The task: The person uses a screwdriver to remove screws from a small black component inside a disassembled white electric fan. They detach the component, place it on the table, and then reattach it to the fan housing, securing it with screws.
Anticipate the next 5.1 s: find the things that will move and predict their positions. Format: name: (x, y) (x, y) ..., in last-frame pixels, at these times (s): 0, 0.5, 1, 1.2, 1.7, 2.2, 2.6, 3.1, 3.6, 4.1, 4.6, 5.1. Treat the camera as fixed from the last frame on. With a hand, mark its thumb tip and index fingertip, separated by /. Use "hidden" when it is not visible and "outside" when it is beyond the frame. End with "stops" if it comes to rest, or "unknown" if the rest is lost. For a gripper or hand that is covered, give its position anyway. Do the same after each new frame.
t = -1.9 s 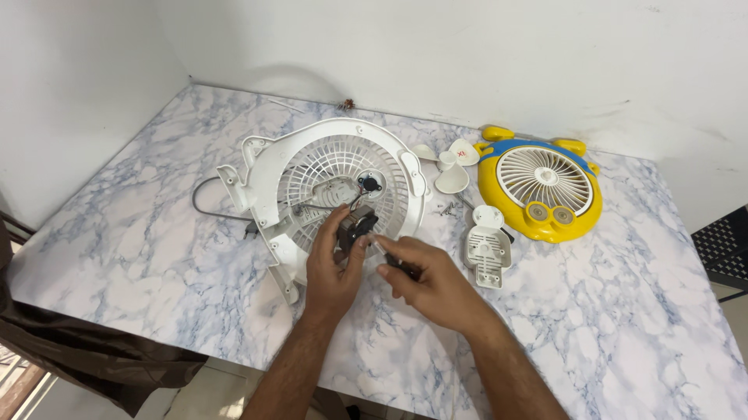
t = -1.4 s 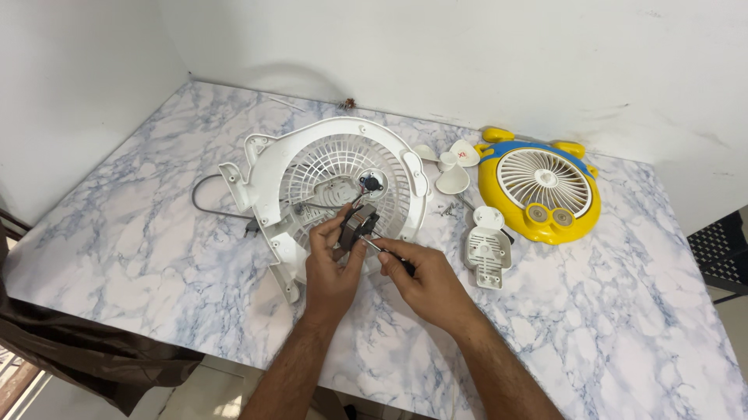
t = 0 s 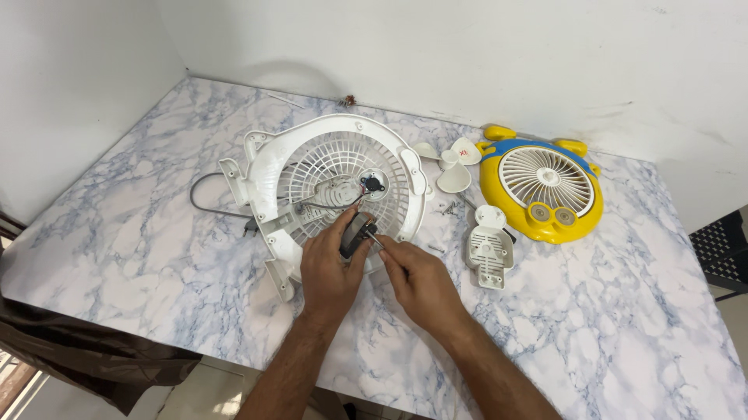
black-handled screwdriver: (383, 246) (394, 255) (388, 253) (389, 255) (392, 260) (371, 239) (398, 263) (374, 240) (390, 269) (394, 256) (388, 252) (393, 255)
right hand: (384, 260)/(379, 239) (387, 257)/(392, 240) (385, 255)/(373, 243) (391, 265)/(377, 239) (391, 252)/(371, 253) (389, 263)/(380, 238) (396, 251)/(382, 249) (389, 266)/(376, 236) (389, 254)/(370, 266) (386, 259)/(381, 245) (389, 252)/(383, 254) (387, 258)/(390, 247)

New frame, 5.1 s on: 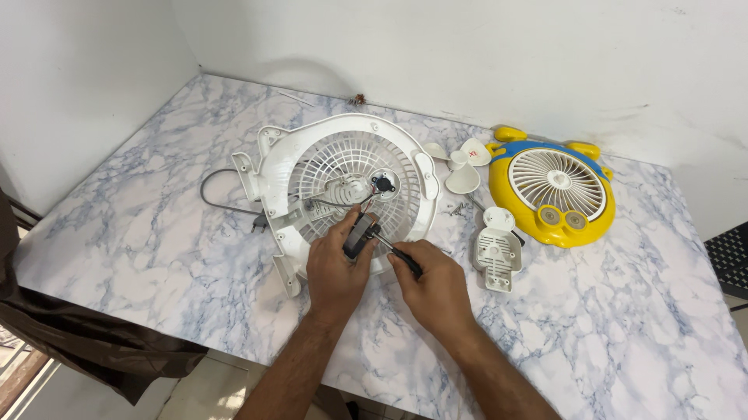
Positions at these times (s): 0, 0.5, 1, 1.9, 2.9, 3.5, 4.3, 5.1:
right hand: (394, 259)/(397, 247) (398, 252)/(394, 256) (396, 251)/(393, 249) (393, 259)/(385, 234) (391, 248)/(391, 238) (386, 247)/(390, 242) stops

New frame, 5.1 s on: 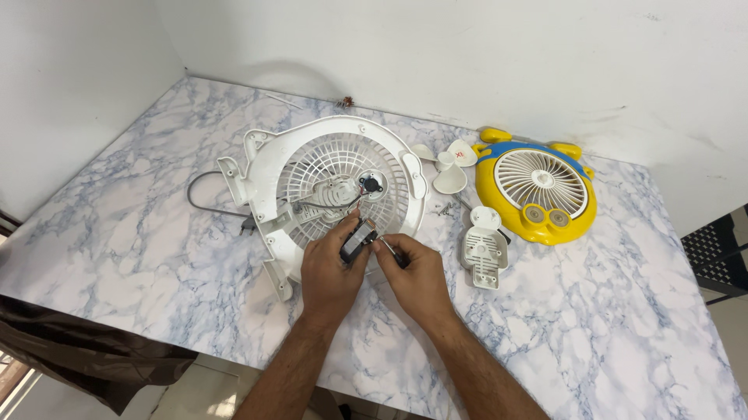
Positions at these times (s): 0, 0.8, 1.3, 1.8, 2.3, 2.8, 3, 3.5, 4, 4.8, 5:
right hand: (377, 249)/(375, 244) (376, 250)/(374, 247) (377, 246)/(375, 252) (375, 250)/(379, 252) (379, 251)/(376, 251) (375, 253)/(379, 251) (378, 247)/(377, 263) (374, 254)/(379, 250) stops

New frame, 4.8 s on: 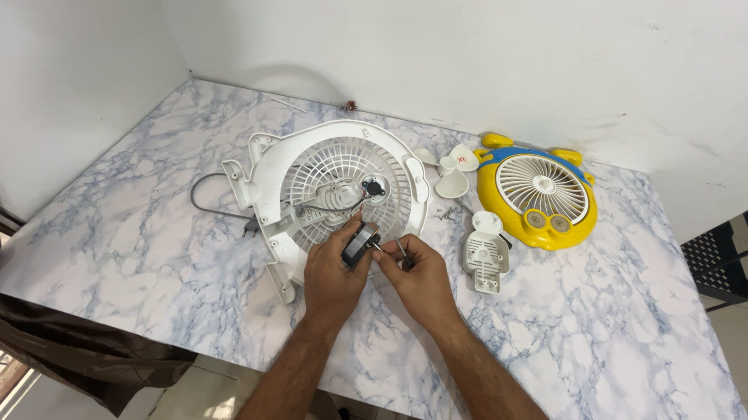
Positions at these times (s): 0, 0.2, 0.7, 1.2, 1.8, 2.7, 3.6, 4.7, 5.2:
black-handled screwdriver: (406, 260) (405, 262) (408, 261) (406, 261) (403, 263) (455, 239) (432, 260) (420, 293) hidden
black motor end bracket: (373, 241) (371, 240) (370, 241) (369, 240) (370, 239) (371, 232) (363, 229) (369, 232) (378, 239)
long metal screw: (376, 246) (376, 246) (375, 247) (375, 246) (377, 247) hidden (420, 258) (422, 250) hidden
left hand: (370, 251)/(357, 225) (371, 250)/(357, 224) (370, 249)/(356, 223) (370, 250)/(355, 224) (370, 249)/(353, 222) (372, 247)/(348, 217) (362, 241)/(344, 211) (377, 252)/(358, 215) (376, 259)/(367, 221)
right hand: (377, 256)/(380, 256) (381, 252)/(376, 254) (376, 261)/(380, 257) (376, 259)/(378, 255) (375, 259)/(379, 250) (440, 227)/(444, 222) (428, 269)/(434, 263) (415, 254)/(417, 245) (375, 255)/(383, 227)

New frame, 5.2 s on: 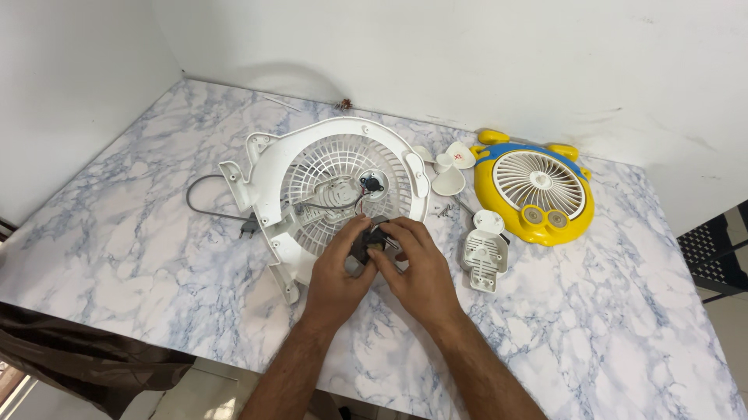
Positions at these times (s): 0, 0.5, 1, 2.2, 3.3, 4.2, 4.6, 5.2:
fan motor stator block: (367, 241) (369, 239) (366, 237) (349, 223) (367, 235) (366, 236) (366, 241) (377, 243)
black motor end bracket: (378, 237) (378, 238) (384, 239) (391, 263) (403, 304) (403, 304) (403, 304) hidden
metal rotor with shaft and black bracket: hidden (385, 243) (375, 234) (350, 216) (381, 238) (372, 238) stops
left hand: (375, 257)/(366, 219) (377, 257)/(367, 221) (372, 253)/(361, 218) (358, 236)/(332, 203) (372, 251)/(362, 219) (373, 250)/(359, 224) (374, 252)/(363, 220) (354, 237)/(363, 224)
right hand: (374, 253)/(383, 225) (370, 252)/(388, 229) (373, 253)/(393, 222) (387, 279)/(379, 241) (385, 249)/(390, 233) (383, 248)/(382, 241) (381, 250)/(377, 246) (369, 254)/(372, 243)

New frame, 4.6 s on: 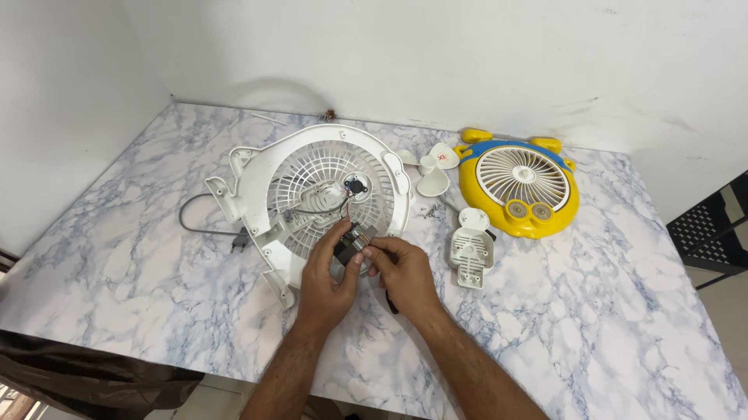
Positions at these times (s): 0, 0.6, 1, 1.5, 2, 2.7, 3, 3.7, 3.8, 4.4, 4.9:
fan motor stator block: (351, 244) (362, 244) (358, 255) (347, 248) (350, 238) (341, 234) (335, 235) (338, 226) (338, 230) (340, 239) (337, 238)
metal rotor with shaft and black bracket: (358, 243) (352, 241) (344, 238) (329, 216) (313, 207) (312, 219) (309, 217) (325, 224) (328, 226) (337, 232) (332, 230)
left hand: (359, 254)/(346, 223) (338, 240)/(347, 227) (348, 234)/(347, 222) (324, 220)/(319, 205) (316, 217)/(306, 197) (315, 232)/(303, 206) (310, 231)/(282, 205) (329, 241)/(305, 213) (323, 240)/(300, 217) (330, 240)/(326, 222) (317, 238)/(314, 224)
right hand: (368, 252)/(365, 248) (355, 256)/(358, 246) (346, 267)/(360, 248) (338, 260)/(366, 234) (335, 245)/(357, 218) (342, 247)/(352, 215) (345, 238)/(346, 218) (342, 242)/(339, 228) (344, 241)/(342, 227) stops

